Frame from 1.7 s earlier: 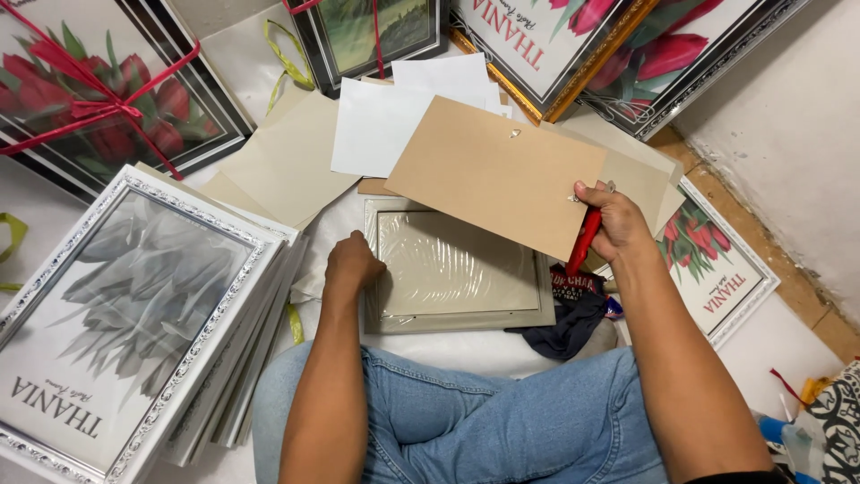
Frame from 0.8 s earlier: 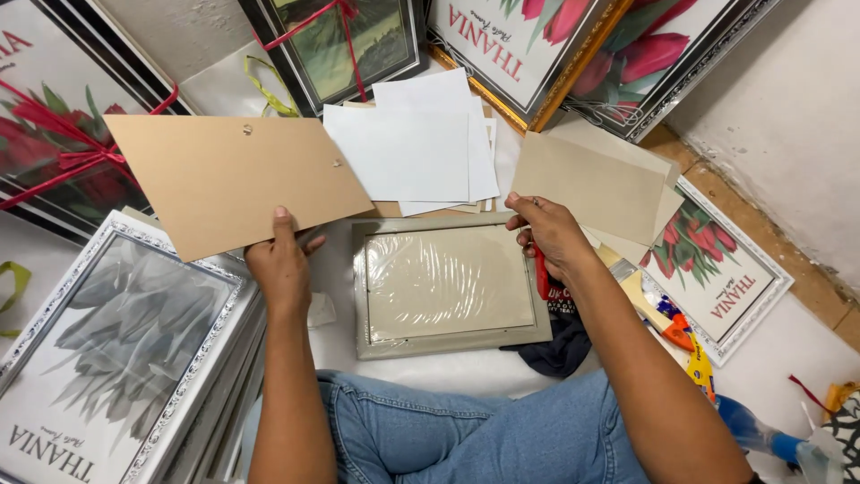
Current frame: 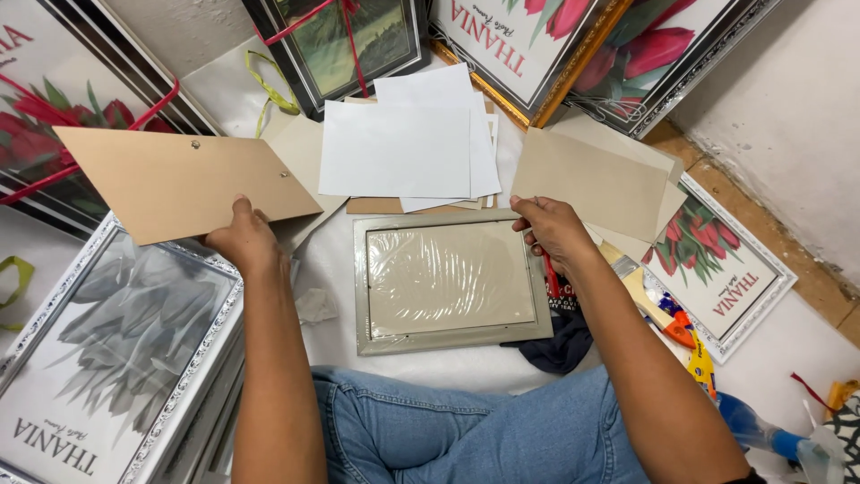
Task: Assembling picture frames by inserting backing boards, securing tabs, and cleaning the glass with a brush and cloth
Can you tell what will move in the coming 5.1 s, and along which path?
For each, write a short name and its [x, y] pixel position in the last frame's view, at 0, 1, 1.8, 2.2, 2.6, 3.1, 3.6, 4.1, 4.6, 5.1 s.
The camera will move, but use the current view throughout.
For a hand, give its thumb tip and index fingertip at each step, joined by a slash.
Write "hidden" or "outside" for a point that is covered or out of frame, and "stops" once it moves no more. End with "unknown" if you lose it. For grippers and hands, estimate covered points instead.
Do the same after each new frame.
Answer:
brown backing board: [188, 181] [212, 209] stops
beige picture frame: [451, 281] [450, 276] [450, 276] [450, 276] [450, 276] [450, 276] [452, 272] [438, 257] stops
clear plastic film: [446, 280] [443, 271] [445, 277] [445, 281] [440, 304] [440, 358] stops
beige paper sheet: [451, 278] [451, 278] [451, 278] [451, 278] [451, 278] [451, 278] [452, 272] [438, 256] stops
red utility knife: [550, 272] [561, 279] [557, 264] [561, 261] [554, 302] [554, 299] [553, 296] [553, 294] [571, 287] [569, 285]
left hand: [235, 194]/[224, 206] [405, 316]/[389, 293] [392, 265]/[382, 246] [388, 267]/[388, 263] [379, 282]/[375, 255] [351, 274]/[339, 268] [369, 271]/[359, 274] [364, 258]/[343, 259] [400, 294]/[382, 270] [417, 310]/[382, 244]
right hand: [513, 200]/[516, 211] [503, 302]/[514, 286] [501, 263]/[507, 252] [502, 252]/[500, 242] [504, 292]/[506, 292] [521, 355]/[529, 353] [531, 276]/[537, 275] [521, 250]/[524, 253] [487, 271]/[515, 219] [479, 282]/[513, 224]

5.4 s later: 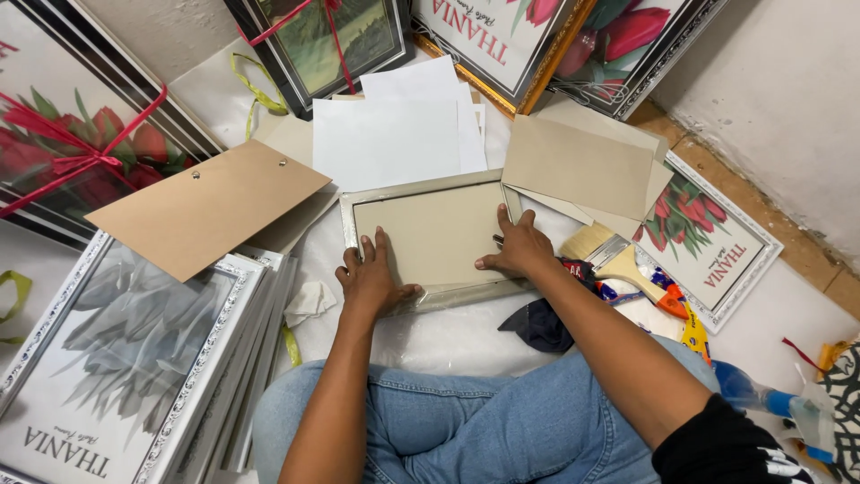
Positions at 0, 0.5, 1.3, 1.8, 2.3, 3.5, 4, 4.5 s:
beige paper sheet: [434, 238] [431, 238] [422, 231] [437, 218] [579, 164] stops
red utility knife: [560, 262] [560, 264] [529, 284] [553, 262] [675, 246] [570, 285] [616, 253] [577, 278]
left hand: [417, 288]/[379, 231] [414, 278]/[381, 231] [440, 279]/[380, 228] [439, 277]/[377, 224] [410, 250]/[356, 218] [497, 363]/[479, 323] [486, 337]/[471, 309] [478, 305]/[467, 274]
right hand: [475, 264]/[503, 209] [477, 261]/[493, 211] [457, 239]/[470, 226] [496, 222]/[492, 208] [669, 185]/[669, 169] [552, 229]/[553, 220] [598, 210]/[604, 210] [565, 243]/[572, 242]

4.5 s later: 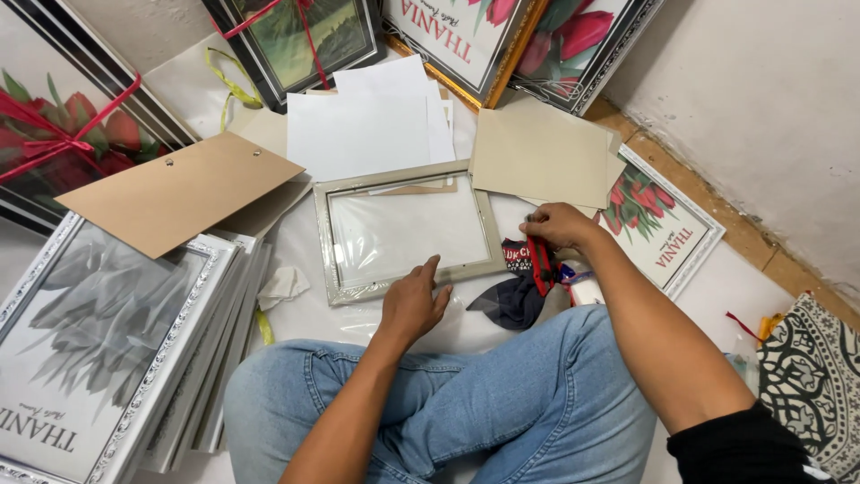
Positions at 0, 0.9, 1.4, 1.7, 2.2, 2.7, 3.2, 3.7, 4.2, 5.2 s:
red utility knife: [537, 262] [517, 253] stops
orange-handled paintbrush: [575, 241] [562, 223] [471, 193] [367, 228] [479, 208] [461, 179] [408, 210] [337, 192] [445, 189] [479, 207]
left hand: [446, 289]/[434, 261] [349, 222]/[311, 196] [349, 252]/[305, 233] [317, 228]/[314, 240] [314, 227]/[311, 240] [317, 226]/[309, 238] [317, 236]/[312, 238] [318, 247]/[312, 238] [321, 241]/[311, 236] [330, 244]/[315, 243]
right hand: [528, 232]/[535, 231] [589, 211]/[581, 209] [489, 169]/[498, 184] [378, 215]/[386, 223] [475, 193]/[494, 207] [461, 168]/[472, 186] [414, 202]/[421, 201] [348, 183]/[352, 188] [456, 180]/[455, 180] [485, 195]/[496, 207]

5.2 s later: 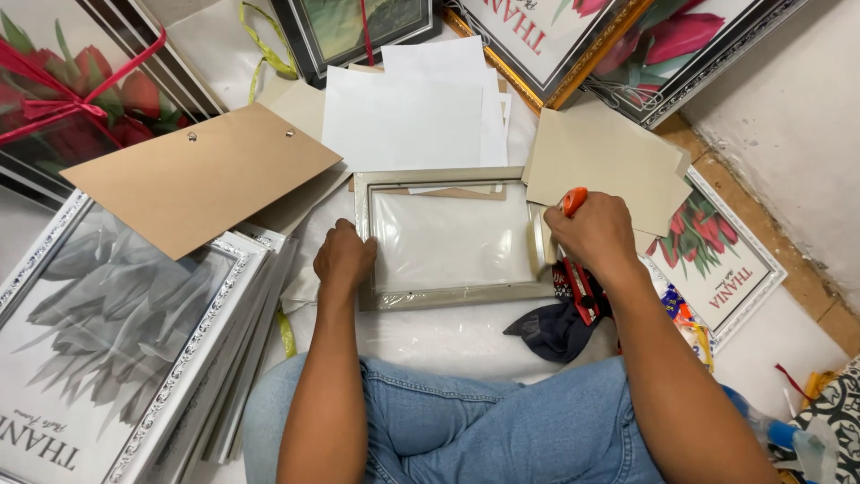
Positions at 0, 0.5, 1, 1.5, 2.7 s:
orange-handled paintbrush: [551, 229] [478, 226] [415, 259] [455, 249] [476, 216]
right hand: [557, 215]/[566, 229] [482, 221]/[483, 221] [425, 251]/[419, 248] [467, 239]/[465, 239] [473, 221]/[479, 222]

